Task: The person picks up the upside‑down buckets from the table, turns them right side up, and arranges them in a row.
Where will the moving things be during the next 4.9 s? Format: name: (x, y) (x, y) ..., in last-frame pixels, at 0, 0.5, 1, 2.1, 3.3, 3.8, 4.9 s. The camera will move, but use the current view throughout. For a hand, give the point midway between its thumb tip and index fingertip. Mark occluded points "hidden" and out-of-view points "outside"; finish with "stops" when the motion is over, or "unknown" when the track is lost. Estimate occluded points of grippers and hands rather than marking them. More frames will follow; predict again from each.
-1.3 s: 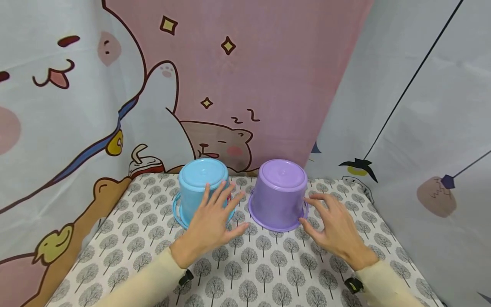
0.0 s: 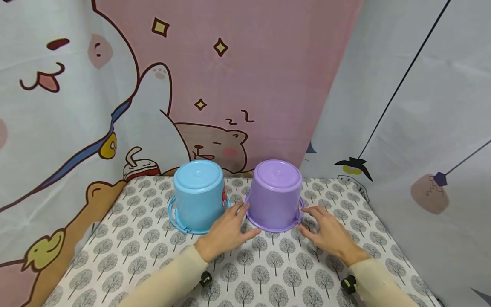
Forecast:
purple plastic bucket: (275, 195) (275, 195) (276, 196) (277, 197) (279, 188) (284, 184) (287, 180)
left hand: (260, 216) (261, 212) (261, 210) (262, 213) (260, 204) (260, 203) (261, 187)
right hand: (306, 219) (304, 217) (303, 217) (303, 219) (311, 219) (316, 216) (323, 205)

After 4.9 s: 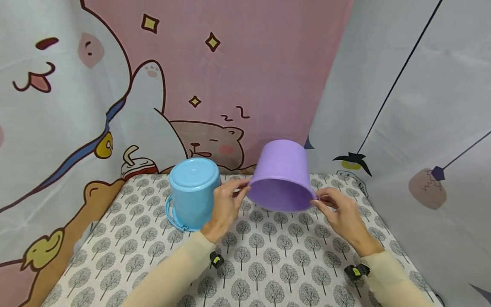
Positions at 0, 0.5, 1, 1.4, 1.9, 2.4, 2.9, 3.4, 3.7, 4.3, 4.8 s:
purple plastic bucket: (282, 177) (284, 182) (286, 188) (288, 187) (291, 188) (294, 188) stops
left hand: (257, 185) (259, 178) (260, 172) (264, 168) (267, 166) (270, 163) (274, 164) (273, 165) (272, 165) (264, 170) (262, 178)
right hand: (320, 202) (324, 192) (326, 184) (328, 177) (328, 173) (331, 172) (333, 173) (333, 171) (335, 171) (337, 174) (328, 180)

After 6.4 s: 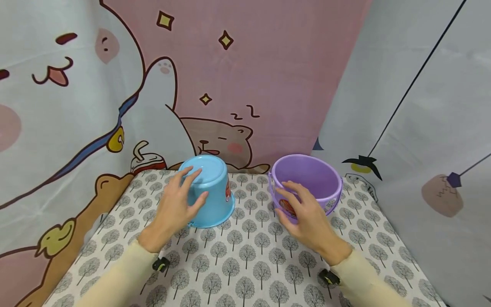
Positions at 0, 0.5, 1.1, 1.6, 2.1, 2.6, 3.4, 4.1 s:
left hand: (208, 182) (192, 183) (187, 192) (187, 197) (189, 200) (191, 201) (193, 203) (195, 202)
right hand: (282, 202) (265, 206) (252, 206) (241, 206) (236, 206) stops

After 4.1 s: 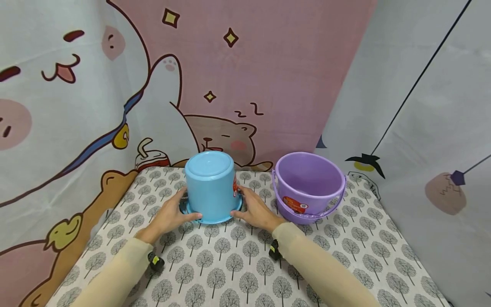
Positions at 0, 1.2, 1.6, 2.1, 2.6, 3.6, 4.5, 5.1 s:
light blue plastic bucket: (211, 188) (214, 187) (214, 186) (215, 182) (215, 180) (218, 169) (220, 164) (221, 174)
left hand: (199, 199) (200, 204) (197, 202) (198, 201) (197, 200) (198, 200) (196, 189) (195, 180)
right hand: (239, 199) (241, 202) (242, 200) (246, 198) (248, 208) (251, 198) (254, 185) (255, 179)

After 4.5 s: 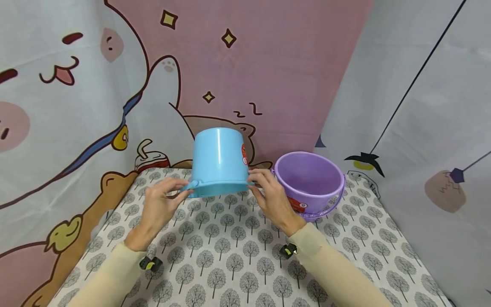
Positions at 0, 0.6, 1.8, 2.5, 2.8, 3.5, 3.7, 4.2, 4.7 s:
light blue plastic bucket: (219, 165) (220, 174) (221, 191) (221, 187) (221, 188) (221, 191) stops
left hand: (195, 189) (194, 181) (198, 168) stops
right hand: (253, 185) (254, 179) (255, 170) (257, 167) (257, 167) (256, 169) stops

